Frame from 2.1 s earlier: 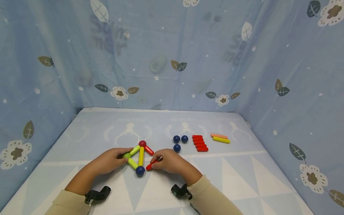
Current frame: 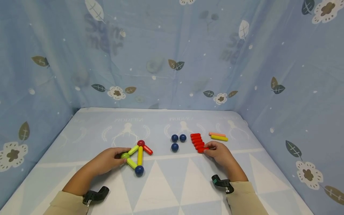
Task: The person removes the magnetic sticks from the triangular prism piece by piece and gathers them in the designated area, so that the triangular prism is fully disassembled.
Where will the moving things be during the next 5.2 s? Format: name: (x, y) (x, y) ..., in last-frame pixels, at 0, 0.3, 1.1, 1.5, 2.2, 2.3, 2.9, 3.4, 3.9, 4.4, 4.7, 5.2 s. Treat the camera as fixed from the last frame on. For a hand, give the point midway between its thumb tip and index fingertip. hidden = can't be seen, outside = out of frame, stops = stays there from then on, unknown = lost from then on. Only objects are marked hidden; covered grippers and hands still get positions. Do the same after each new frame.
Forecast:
short red magnetic stick: (148, 150) (148, 150) (148, 150) (148, 150) (147, 148) (149, 145) (149, 146) (151, 147) (157, 149) (172, 146) (179, 147) (189, 150)
right hand: (203, 150) (203, 150) (168, 153) (150, 154) (147, 151) (147, 149) (146, 148) (147, 149) (155, 151) (170, 146) (178, 148) (188, 149)

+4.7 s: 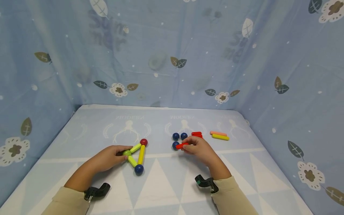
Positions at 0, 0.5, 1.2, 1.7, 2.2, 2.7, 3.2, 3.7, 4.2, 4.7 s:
short red magnetic stick: (182, 146) (192, 148) (202, 149) stops
right hand: (181, 146) (191, 147) (202, 148) (205, 150) (205, 151) (204, 151) (191, 145) (157, 156) (139, 163) (137, 169)

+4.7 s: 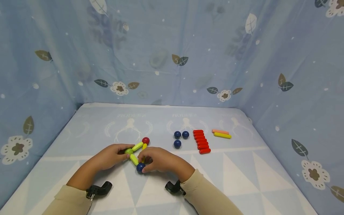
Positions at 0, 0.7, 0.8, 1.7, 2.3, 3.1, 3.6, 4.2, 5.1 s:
long yellow magnetic stick: (144, 151) (147, 155) (150, 154) (157, 148) (159, 144) (192, 133) (210, 134) (221, 137) (224, 139)
right hand: (139, 168) (141, 168) (143, 166) (155, 149) (160, 143) (193, 133) (213, 132) (226, 135) (230, 138)

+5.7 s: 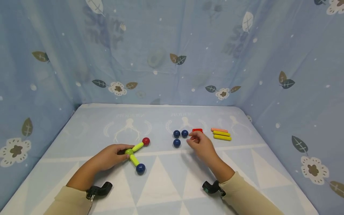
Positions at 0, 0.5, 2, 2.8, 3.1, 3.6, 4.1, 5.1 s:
dark blue magnetic ball: (140, 169) (140, 169) (147, 161) (175, 143) (184, 139) (187, 142) stops
right hand: (186, 138) (148, 161) (143, 162) (171, 142) (181, 139) (184, 140) (186, 137) (140, 164)

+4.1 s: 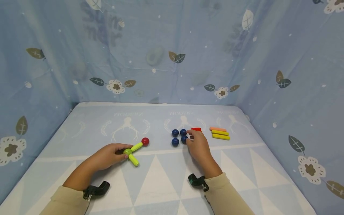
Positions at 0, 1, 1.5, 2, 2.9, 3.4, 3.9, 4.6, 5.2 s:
short lime green magnetic stick: (134, 160) (134, 160) (135, 158) (137, 157) (140, 159) (143, 160) (157, 152) (183, 133) (199, 123)
right hand: (184, 136) (138, 162) (134, 162) (133, 158) (139, 161) (142, 160) (156, 153) (183, 132) (200, 121)

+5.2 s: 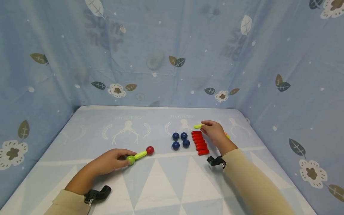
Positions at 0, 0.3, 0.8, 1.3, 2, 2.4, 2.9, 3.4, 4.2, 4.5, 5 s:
red magnetic ball: (150, 150) (150, 150) (150, 150) (151, 152) (151, 153) (152, 155) (152, 157) (157, 158) (173, 154) (176, 151) (179, 150)
right hand: (201, 124) (200, 125) (198, 128) (197, 122) (150, 148) (146, 159) (146, 160) (152, 160) (167, 154) (171, 151) (174, 150)

